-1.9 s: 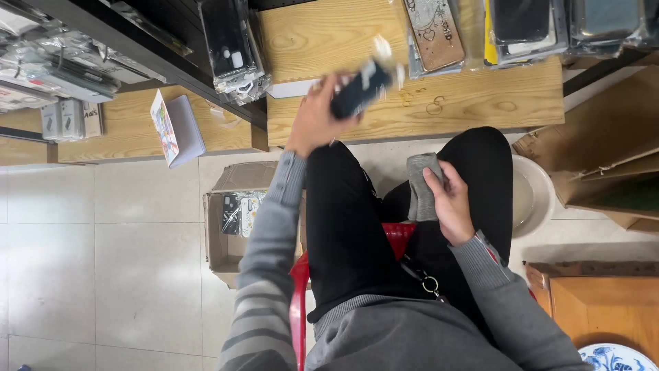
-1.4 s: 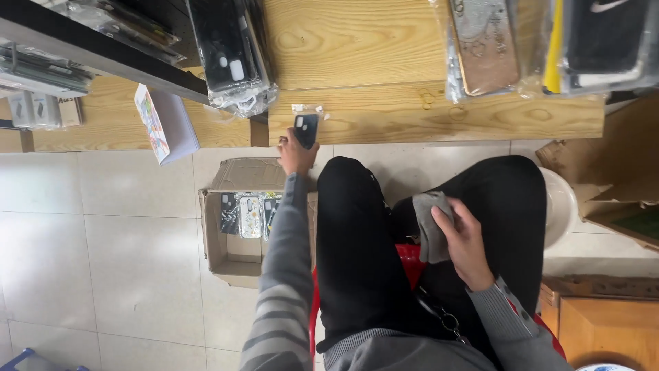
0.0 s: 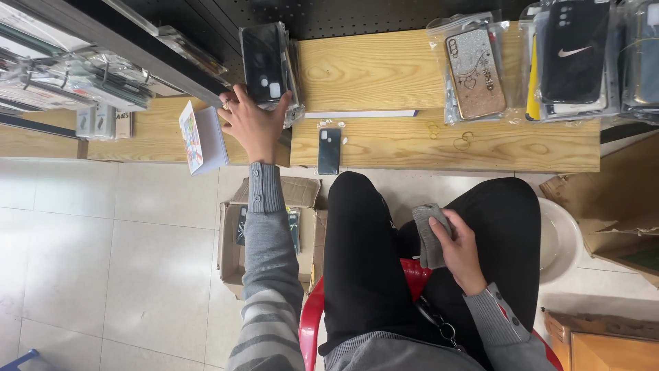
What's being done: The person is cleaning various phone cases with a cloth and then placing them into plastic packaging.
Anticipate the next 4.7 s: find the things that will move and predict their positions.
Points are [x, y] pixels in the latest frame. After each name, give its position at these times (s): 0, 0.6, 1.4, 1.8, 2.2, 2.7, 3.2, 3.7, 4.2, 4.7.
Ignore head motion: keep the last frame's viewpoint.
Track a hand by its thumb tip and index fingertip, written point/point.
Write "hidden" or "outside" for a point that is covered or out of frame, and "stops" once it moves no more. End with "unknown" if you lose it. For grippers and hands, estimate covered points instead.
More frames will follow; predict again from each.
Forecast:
black phone case in clear sleeve: [263, 64] [267, 60] [407, 203] [405, 209] [416, 226] [391, 206] [409, 218] [414, 225] stops
grey cleaning cloth: [429, 234] [432, 234] [449, 211] [413, 225] [441, 207] [405, 235] [427, 221] [418, 225] [411, 232] [416, 225]
left hand: [290, 93]/[241, 91] [274, 98]/[199, 81] [391, 182]/[413, 185] [386, 184]/[417, 189] [412, 200]/[434, 213] [372, 185]/[407, 192] [394, 188]/[426, 200] [398, 193]/[428, 209] [389, 196]/[429, 216] [387, 197]/[431, 216]
right hand: [432, 219]/[427, 214] [428, 218]/[430, 209] [451, 202]/[455, 197] [417, 232]/[410, 225] [446, 210]/[441, 203] [410, 239]/[401, 235] [428, 223]/[422, 212] [421, 228]/[413, 220] stops

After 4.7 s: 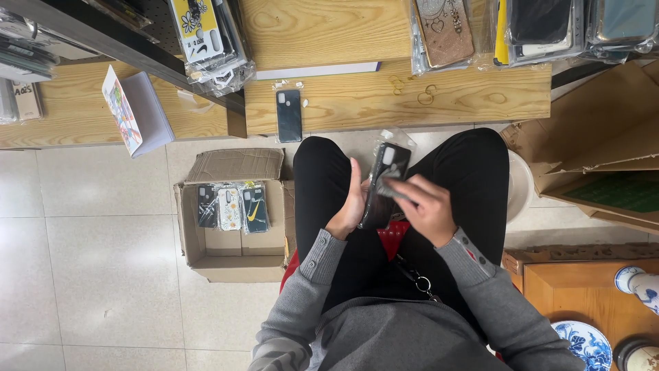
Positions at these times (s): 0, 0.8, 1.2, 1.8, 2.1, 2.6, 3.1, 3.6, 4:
black phone case in clear sleeve: [385, 185] [390, 190] [370, 173] [379, 181] [380, 180] [390, 193] [383, 183] [380, 180] [376, 178]
grey cleaning cloth: [389, 187] [403, 177] [368, 210] [395, 180] [378, 197] [411, 172] [407, 171] [404, 176] [403, 176]
left hand: [357, 160]/[402, 175] [382, 155]/[403, 168] [337, 155]/[382, 159] [358, 148]/[384, 157] [352, 154]/[401, 169] [384, 170]/[398, 179] [394, 159]/[389, 167] [376, 156]/[378, 163] [368, 158]/[387, 161]
right hand: [395, 191]/[386, 185] [403, 179]/[398, 172] [371, 212]/[362, 208] [401, 182]/[393, 172] [386, 197]/[375, 191] [409, 172]/[403, 162] [408, 173]/[403, 165] [406, 178]/[401, 167] [405, 179]/[399, 170]

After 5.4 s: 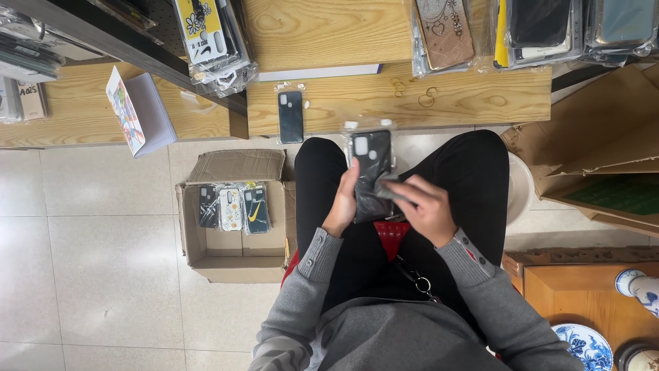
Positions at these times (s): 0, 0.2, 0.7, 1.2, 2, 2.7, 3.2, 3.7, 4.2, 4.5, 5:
black phone case in clear sleeve: [373, 175] [370, 174] [388, 187] [386, 189] [392, 199] [376, 182] [361, 173] [379, 187] [367, 175] [358, 170] [384, 185]
grey cleaning cloth: [388, 189] [379, 196] [406, 174] [396, 181] [417, 171] [398, 179] [378, 198] [407, 176] [384, 191] [373, 206] [397, 183]
left hand: [368, 149]/[377, 153] [353, 156]/[383, 153] [383, 168]/[405, 167] [385, 167]/[407, 173] [400, 171]/[412, 179] [367, 155]/[391, 156] [341, 151]/[352, 139] [372, 158]/[395, 164] [359, 151]/[382, 149] [342, 149]/[364, 144] [378, 158]/[394, 159]
right hand: [393, 191]/[384, 183] [387, 197]/[375, 191] [409, 178]/[403, 169] [403, 184]/[394, 174] [413, 170]/[410, 161] [398, 182]/[393, 174] [382, 204]/[374, 200] [409, 178]/[403, 169] [389, 197]/[381, 189] [378, 209]/[367, 204] [400, 185]/[394, 175]

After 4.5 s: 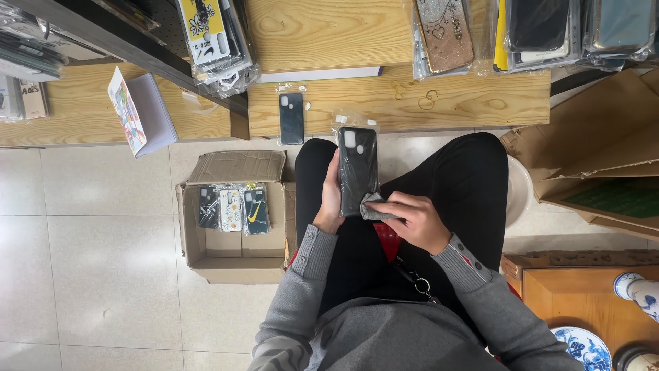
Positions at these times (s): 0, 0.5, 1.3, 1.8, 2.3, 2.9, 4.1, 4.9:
black phone case in clear sleeve: [358, 171] [384, 186] [375, 180] [388, 193] [370, 175] [373, 179] [383, 195] [379, 179]
grey cleaning cloth: [374, 207] [398, 184] [372, 209] [402, 181] [364, 218] [387, 195] [411, 175] [366, 223]
left hand: [342, 150]/[365, 145] [379, 159]/[395, 160] [365, 161]/[386, 159] [392, 166]/[398, 158] [356, 159]/[375, 163] [367, 161]/[388, 163] [392, 173]/[405, 156] [366, 161]/[397, 172]
right hand: [378, 210]/[367, 205] [400, 186]/[394, 176] [379, 209]/[367, 204] [401, 182]/[396, 171] [366, 218]/[356, 214] [392, 196]/[383, 190] [414, 179]/[408, 167] [372, 218]/[358, 219]

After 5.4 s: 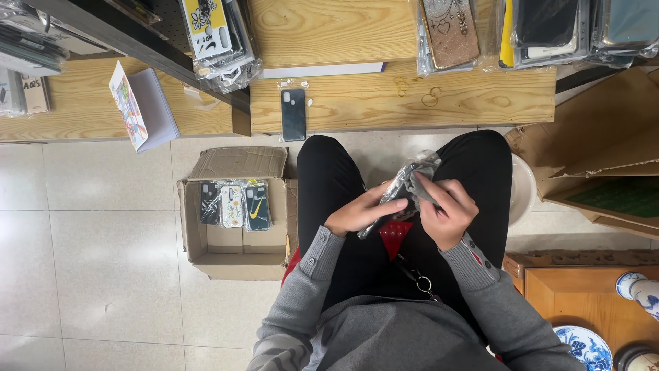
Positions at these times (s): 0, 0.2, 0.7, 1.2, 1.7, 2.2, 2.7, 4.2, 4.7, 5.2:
black phone case in clear sleeve: [390, 198] [388, 197] [377, 184] [381, 189] [372, 181] [364, 172] [389, 193] [382, 183] [389, 190] [352, 161]
grey cleaning cloth: [419, 185] [424, 184] [399, 187] [414, 186] [397, 197] [384, 207] [436, 172] [416, 182] [431, 173] [382, 194]
left hand: [409, 205]/[419, 178] [403, 205]/[411, 198] [366, 179]/[377, 174] [366, 169]/[378, 182] [359, 162]/[375, 170] [348, 153]/[363, 159] [374, 175]/[384, 184] [366, 166]/[382, 172] [370, 172]/[382, 182] [342, 159]/[364, 143]
right hand: [426, 179]/[418, 177] [426, 173]/[420, 171] [404, 189]/[398, 181] [417, 183]/[409, 180] [398, 196]/[393, 191] [389, 203]/[379, 201] [432, 166]/[431, 161] [410, 180]/[408, 174] [426, 169]/[426, 163] [382, 198]/[374, 190]

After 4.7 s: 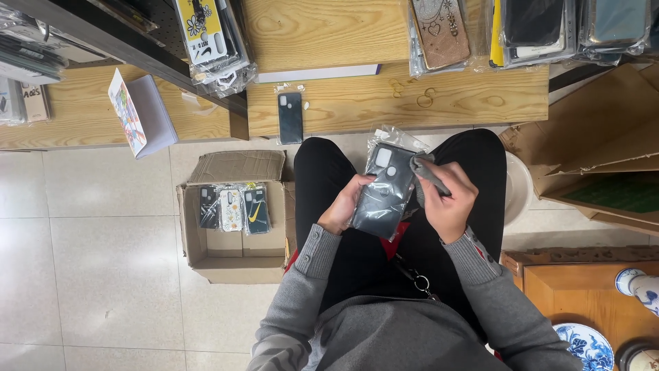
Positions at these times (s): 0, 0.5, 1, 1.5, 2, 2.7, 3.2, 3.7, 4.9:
black phone case in clear sleeve: [385, 191] [347, 163] [338, 160] [362, 167] [385, 189] [373, 178] [376, 184] [363, 175] [391, 193]
grey cleaning cloth: [425, 172] [377, 194] [375, 197] [369, 199] [411, 176] [408, 175] [399, 178] [387, 188] [415, 172]
left hand: [366, 173]/[379, 183] [337, 160]/[359, 145] [323, 158]/[339, 135] [352, 160]/[375, 147] [382, 167]/[398, 158] [375, 159]/[371, 164] [387, 161]/[377, 167] [359, 146]/[374, 151] [385, 171]/[385, 171]
right hand: [420, 169]/[419, 163] [378, 198]/[370, 191] [378, 199]/[370, 192] [377, 202]/[367, 197] [407, 171]/[403, 162] [404, 172]/[403, 170] [402, 180]/[394, 170] [391, 191]/[380, 184] [413, 167]/[411, 158]

